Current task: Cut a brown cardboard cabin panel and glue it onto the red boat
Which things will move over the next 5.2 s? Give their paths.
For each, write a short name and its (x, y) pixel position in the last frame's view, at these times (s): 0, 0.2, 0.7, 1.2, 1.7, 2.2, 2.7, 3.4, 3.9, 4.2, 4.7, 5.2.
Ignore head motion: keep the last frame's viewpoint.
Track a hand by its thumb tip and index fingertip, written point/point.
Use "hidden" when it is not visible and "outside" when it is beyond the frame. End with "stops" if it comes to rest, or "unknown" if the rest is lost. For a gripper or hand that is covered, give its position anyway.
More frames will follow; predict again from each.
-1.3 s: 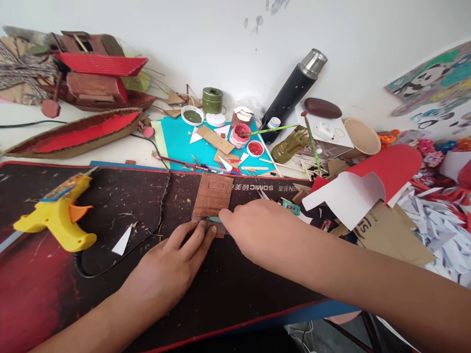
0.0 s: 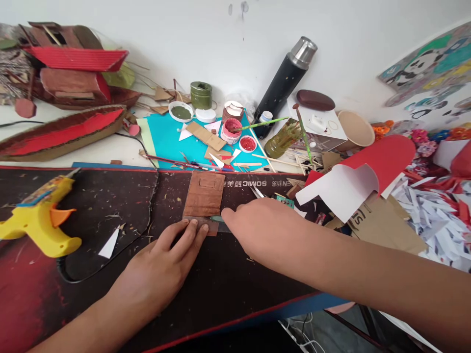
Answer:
brown cardboard panel: (203, 201) (203, 200) (204, 201) (204, 201) (203, 200) (203, 200) (202, 202) (204, 206) (206, 214) (210, 218) (188, 211) (186, 214)
green utility knife: (219, 219) (210, 219) (209, 217) (208, 217) (215, 217) (219, 218) (235, 223) (231, 259) (231, 263) (230, 267) (230, 251) (240, 217)
clear plastic ruler: (219, 227) (212, 227) (216, 227) (216, 227) (217, 226) (218, 226) (220, 228) (205, 265) (201, 271) (199, 278) (202, 256) (218, 217)
left hand: (180, 250)/(205, 228) (181, 250)/(204, 228) (183, 249)/(205, 227) (183, 249)/(205, 227) (180, 249)/(203, 226) (180, 250)/(203, 228) (183, 249)/(205, 227) (175, 203)/(220, 196) (190, 213)/(232, 208) (191, 218)/(232, 211) (190, 228)/(193, 193) (187, 242)/(186, 194)
right hand: (239, 230)/(234, 226) (237, 232)/(230, 226) (230, 224)/(226, 222) (227, 224)/(224, 223) (234, 228)/(229, 224) (239, 228)/(235, 225) (237, 236)/(240, 227) (239, 269)/(236, 259) (236, 274)/(233, 264) (236, 278)/(234, 267) (236, 262)/(235, 251) (247, 225)/(247, 217)

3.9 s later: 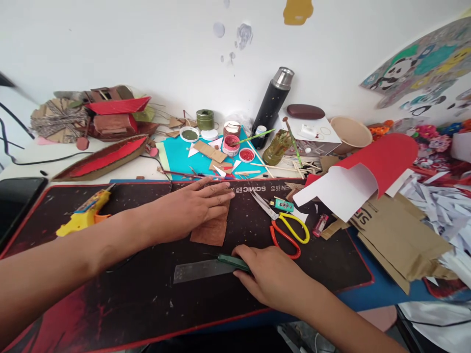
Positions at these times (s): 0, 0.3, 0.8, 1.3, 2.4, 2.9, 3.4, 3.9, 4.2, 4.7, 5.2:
brown cardboard panel: (211, 217) (214, 220) (196, 215) (194, 216) (196, 213) (193, 215) stops
green utility knife: (235, 262) (234, 266) (234, 251) (241, 219) (239, 221) (232, 220) (224, 214) (222, 214) (221, 214) (214, 212) (213, 213)
clear plastic ruler: (208, 269) (206, 275) (209, 255) (222, 220) (220, 225) (220, 228) (217, 226) stops
left hand: (197, 216)/(233, 211) (198, 221)/(234, 213) (198, 230)/(200, 199) (194, 240)/(193, 198) (198, 232)/(197, 203) (192, 242)/(205, 225) (197, 240)/(207, 226) stops
right hand: (239, 272)/(237, 263) (239, 276)/(238, 266) (240, 261)/(238, 251) (248, 226)/(248, 219) (243, 230)/(244, 224) (233, 228)/(232, 223) (226, 222)/(228, 219) (225, 221)/(226, 218) (224, 221)/(226, 218) (223, 218)/(226, 217) (229, 230)/(220, 215)

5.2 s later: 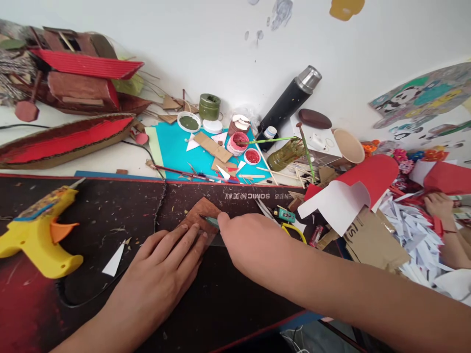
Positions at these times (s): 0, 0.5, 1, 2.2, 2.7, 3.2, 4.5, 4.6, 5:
green utility knife: (213, 222) (233, 234) (232, 258) (238, 235) stops
clear plastic ruler: (217, 239) (224, 244) (220, 280) (225, 236) (223, 236) stops
left hand: (195, 260)/(209, 240) (199, 261)/(209, 239) (170, 248)/(205, 233) (200, 262)/(213, 245) (196, 251)/(210, 237) (190, 260)/(208, 241) stops
right hand: (233, 242)/(220, 223) (243, 245)/(245, 241) (220, 288)/(231, 254) (242, 244)/(242, 236) stops

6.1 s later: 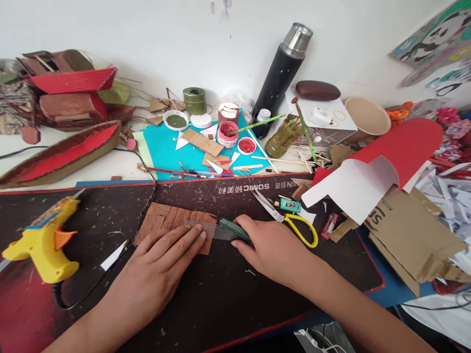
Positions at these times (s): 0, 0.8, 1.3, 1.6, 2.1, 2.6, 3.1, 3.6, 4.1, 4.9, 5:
green utility knife: (235, 229) (223, 229) (222, 228) (221, 227) (218, 227) (218, 226) (219, 226) (216, 225) (218, 225) (227, 223) (226, 226)
right hand: (237, 241)/(240, 232) (231, 237)/(233, 234) (231, 235)/(233, 233) (233, 233)/(234, 233) (243, 239)/(232, 231) (237, 231)/(232, 229) (235, 232)/(232, 229) (239, 232)/(231, 229) (243, 234)/(233, 229) (244, 229)/(241, 228) (242, 231)/(242, 230)

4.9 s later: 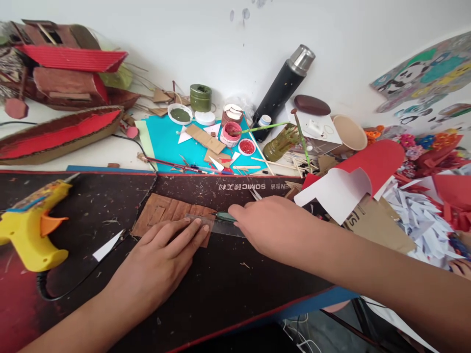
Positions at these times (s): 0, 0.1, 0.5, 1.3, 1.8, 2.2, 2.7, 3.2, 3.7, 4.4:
green utility knife: (227, 217) (227, 220) (223, 220) (222, 218) (226, 219) (222, 219) (212, 218) (219, 217) (217, 219) (214, 219)
right hand: (244, 223)/(240, 223) (242, 224)/(241, 225) (237, 225)/(234, 223) (235, 224)/(232, 222) (240, 224)/(239, 224) (236, 225)/(234, 223) (237, 230)/(227, 223) (234, 222)/(232, 221) (232, 222)/(231, 222) (236, 227)/(227, 223)

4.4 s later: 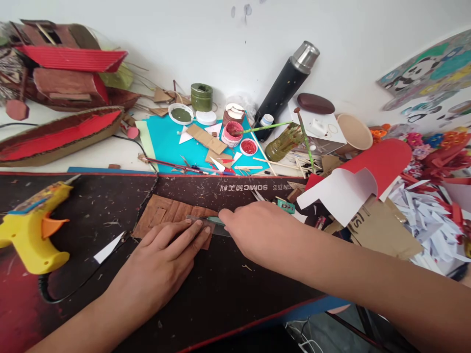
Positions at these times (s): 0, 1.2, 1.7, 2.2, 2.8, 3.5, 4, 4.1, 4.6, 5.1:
brown cardboard panel: (176, 223) (175, 222) (178, 223) (183, 223) (181, 241) (186, 242) (186, 236) stops
green utility knife: (216, 221) (217, 219) (232, 230) (232, 242) (236, 240) (229, 228) (230, 225) stops
clear plastic ruler: (219, 229) (220, 229) (220, 232) (213, 241) (216, 239) (212, 227) (213, 222) stops
left hand: (192, 251)/(214, 232) (193, 253)/(212, 232) (187, 245)/(204, 223) (179, 238)/(189, 198) (189, 271)/(179, 212) (181, 258)/(199, 227) (177, 248)/(200, 226) stops
right hand: (238, 229)/(229, 225) (236, 228)/(232, 228) (237, 241)/(239, 230) (240, 251)/(240, 241) (242, 250)/(243, 240) (234, 237)/(235, 229) stops

